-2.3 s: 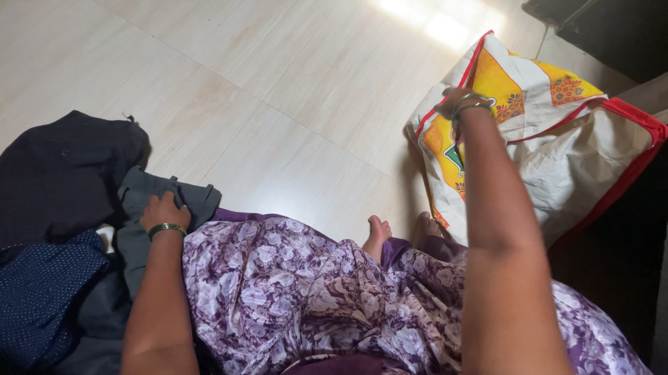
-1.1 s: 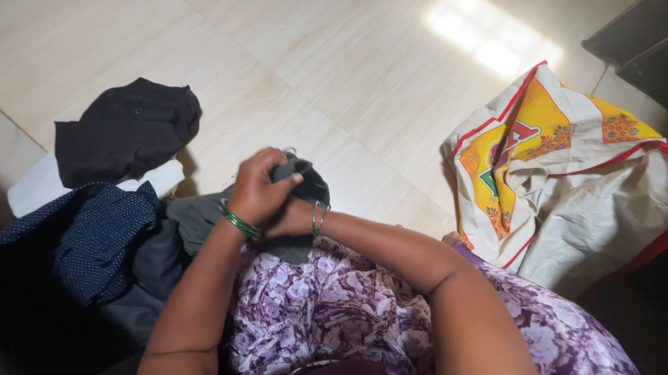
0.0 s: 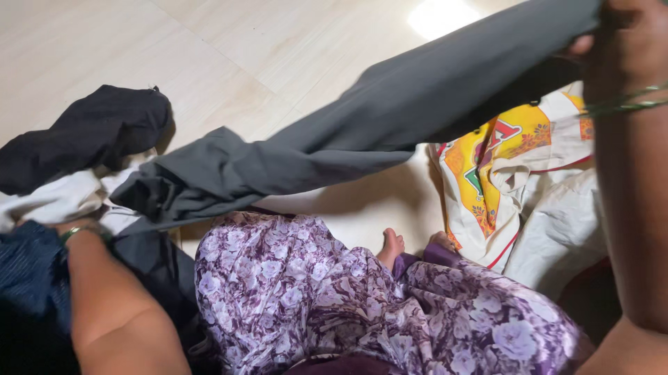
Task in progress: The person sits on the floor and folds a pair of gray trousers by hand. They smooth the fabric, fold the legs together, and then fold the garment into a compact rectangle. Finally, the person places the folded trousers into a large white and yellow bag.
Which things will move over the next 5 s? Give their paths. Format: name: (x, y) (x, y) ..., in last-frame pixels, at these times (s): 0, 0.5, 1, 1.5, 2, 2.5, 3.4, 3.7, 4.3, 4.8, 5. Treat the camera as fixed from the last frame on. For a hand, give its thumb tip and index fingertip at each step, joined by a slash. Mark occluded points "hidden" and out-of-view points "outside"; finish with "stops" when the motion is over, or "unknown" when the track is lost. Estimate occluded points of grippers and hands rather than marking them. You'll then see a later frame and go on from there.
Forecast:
gray trousers: (376, 120) (419, 176) (391, 187) (387, 186) (387, 188) (411, 180) (306, 159) (313, 157) (303, 166) (300, 166) (299, 160)
black garment: (89, 135) (89, 135) (100, 137) (77, 159) (113, 154) stops
white checked shirt: (63, 200) (53, 219) (66, 218) (60, 221) (91, 220) (111, 214) stops
navy polka-dot garment: (31, 271) (45, 335) hidden hidden hidden hidden hidden hidden hidden hidden hidden
left hand: (76, 193)/(43, 209) (146, 166)/(93, 161) (117, 201)/(82, 191) (123, 228)/(110, 232) (44, 261)/(28, 271) (273, 220)/(261, 178) (195, 180)/(156, 166) (288, 220)/(281, 195) (269, 217)/(256, 193) (265, 219)/(251, 191) (262, 229)/(247, 193)
right hand: (621, 7)/(599, 2) (510, 105)/(503, 114) (453, 163)/(454, 168) (468, 157)/(470, 162) (471, 161)/(480, 167) (538, 114)/(552, 123) (475, 144)/(468, 145) (400, 198)/(399, 193) (396, 220)/(398, 190) (397, 241)/(394, 204) (400, 227)/(394, 209)

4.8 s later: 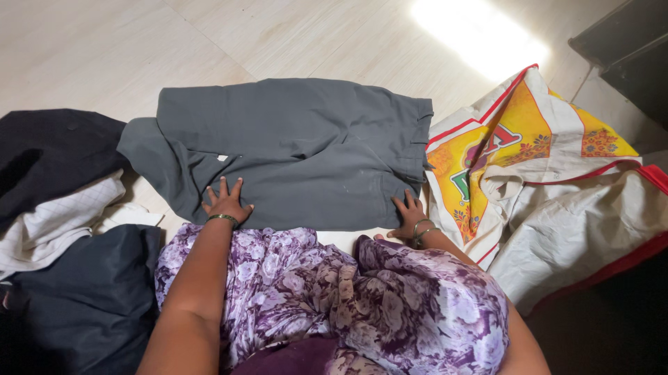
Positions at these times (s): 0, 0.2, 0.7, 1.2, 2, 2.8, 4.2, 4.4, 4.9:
gray trousers: (292, 154) (292, 149) (303, 149) (318, 156) (324, 134) (329, 137) (334, 152) (328, 137) (326, 137)
left hand: (254, 209)/(240, 178) (249, 219)/(236, 180) (218, 206)/(218, 190) (180, 173)/(174, 165) (257, 133)/(239, 97) (247, 195)/(251, 186) (282, 229)/(268, 192) (275, 211)/(260, 175) (222, 183)/(209, 180)
right hand: (392, 238)/(392, 199) (396, 224)/(392, 205) (423, 204)/(422, 202) (485, 212)/(478, 205) (443, 150)/(449, 136) (391, 217)/(396, 207) (399, 237)/(399, 199) (396, 217)/(400, 184) (402, 220)/(413, 195)

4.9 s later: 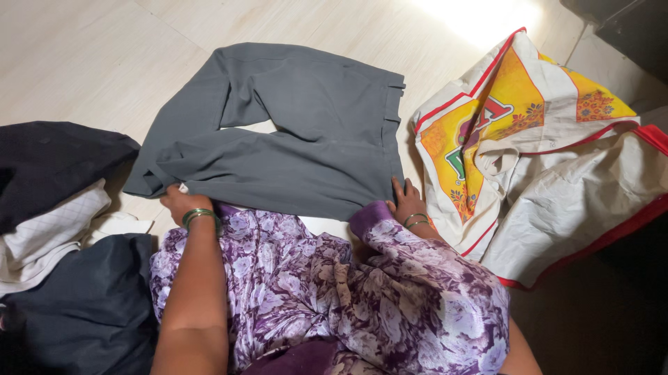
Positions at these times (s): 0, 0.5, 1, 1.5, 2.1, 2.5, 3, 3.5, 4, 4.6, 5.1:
gray trousers: (292, 130) (291, 137) (294, 183) (294, 183) (294, 183) (294, 183) (294, 183) (294, 183) (282, 169) (288, 125) (290, 123)
left hand: (196, 189)/(182, 187) (211, 193)/(188, 192) (303, 252)/(298, 239) (294, 301)/(297, 291) (303, 299)/(306, 294) (288, 282)/(293, 277) (226, 280)/(230, 274) (233, 291)/(231, 280) (255, 223)/(241, 208) (255, 225)/(247, 182) (223, 195)/(228, 182)
right hand: (388, 202)/(396, 176) (396, 217)/(403, 194) (426, 260)/(436, 242) (479, 321)/(490, 310) (480, 303)/(488, 293) (518, 267)/(527, 255) (297, 242)/(298, 236) (293, 262)/(297, 257) (319, 229)/(330, 217) (342, 184)/(356, 155) (359, 186)/(365, 164)

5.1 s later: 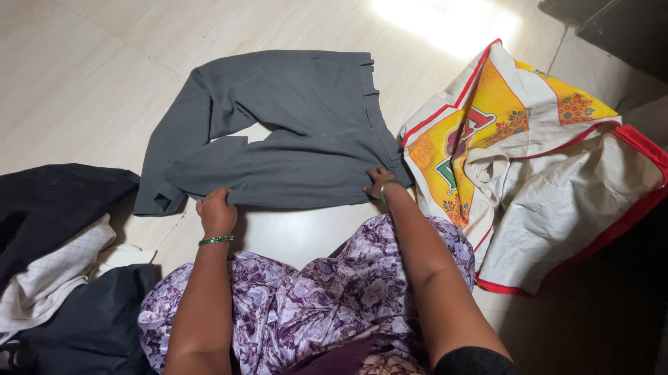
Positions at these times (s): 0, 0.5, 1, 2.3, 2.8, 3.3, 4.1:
gray trousers: (287, 133) (280, 147) (270, 151) (266, 149) (268, 130) (278, 142) (282, 148)
left hand: (227, 208)/(231, 195) (203, 211)/(206, 205) (136, 233)/(135, 223) (245, 230)/(231, 210) (245, 207)/(228, 183) (177, 216)/(169, 213) (175, 223)/(159, 209)
right hand: (362, 191)/(367, 168) (371, 199)/(371, 184) (393, 178)/(395, 166) (308, 198)/(308, 177) (313, 173)/(317, 153) (358, 168)/(363, 149) (362, 183)/(359, 175)

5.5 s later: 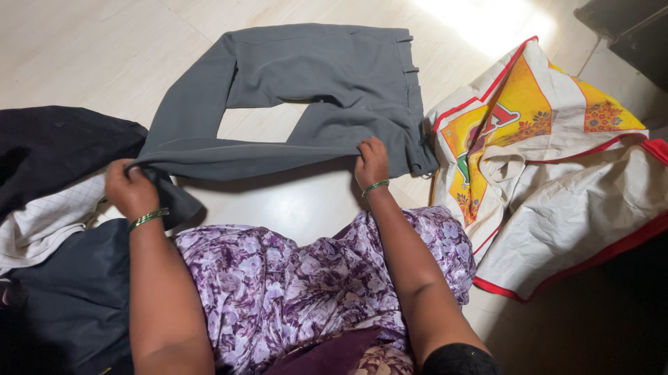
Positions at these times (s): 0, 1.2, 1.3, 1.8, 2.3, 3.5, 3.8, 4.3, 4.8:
gray trousers: (324, 109) (320, 113) (318, 112) (313, 115) (297, 122) (311, 118) (312, 117) (307, 119) (312, 116)
left hand: (137, 172)/(136, 166) (265, 199)/(245, 174) (267, 202)/(246, 175) (277, 210)/(256, 180) (238, 176)/(226, 166) (153, 159)/(157, 175) (168, 173)/(162, 178) (187, 160)/(180, 150) (227, 166)/(211, 159)
right hand: (361, 158)/(359, 149) (369, 151)/(379, 135) (378, 148)/(390, 133) (387, 150)/(402, 134) (331, 174)/(334, 154) (345, 162)/(353, 141) (339, 181)/(341, 165) (328, 195)/(329, 178) (327, 184)/(338, 181)

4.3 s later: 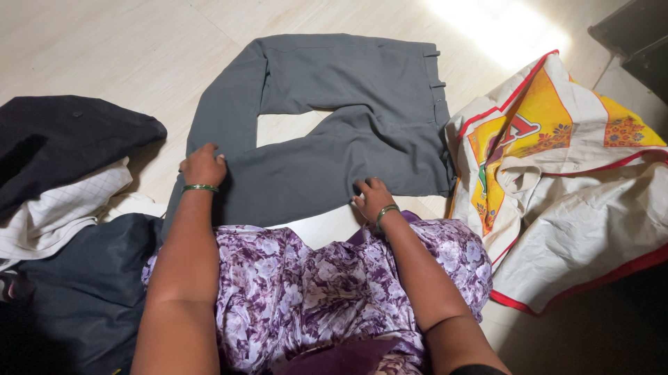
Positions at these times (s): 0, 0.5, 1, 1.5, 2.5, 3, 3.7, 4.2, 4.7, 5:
gray trousers: (339, 125) (342, 122) (348, 122) (339, 130) (335, 126) (328, 130) (323, 129) stops
left hand: (220, 159)/(214, 149) (256, 167)/(242, 159) (207, 133)/(205, 129) (93, 142)/(85, 139) (285, 177)/(278, 147) (264, 182)/(262, 155) (291, 221)/(282, 199) (288, 220)/(279, 195) (290, 221)/(278, 194) (279, 224)/(261, 195)
right hand: (355, 199)/(357, 183) (353, 189)/(363, 187) (354, 190)/(363, 189) (356, 189)/(365, 188) (354, 190)/(363, 188) (355, 190)/(361, 186) (438, 185)/(447, 183) (450, 172)/(475, 169) (449, 168)/(466, 168) (455, 167)/(466, 168)

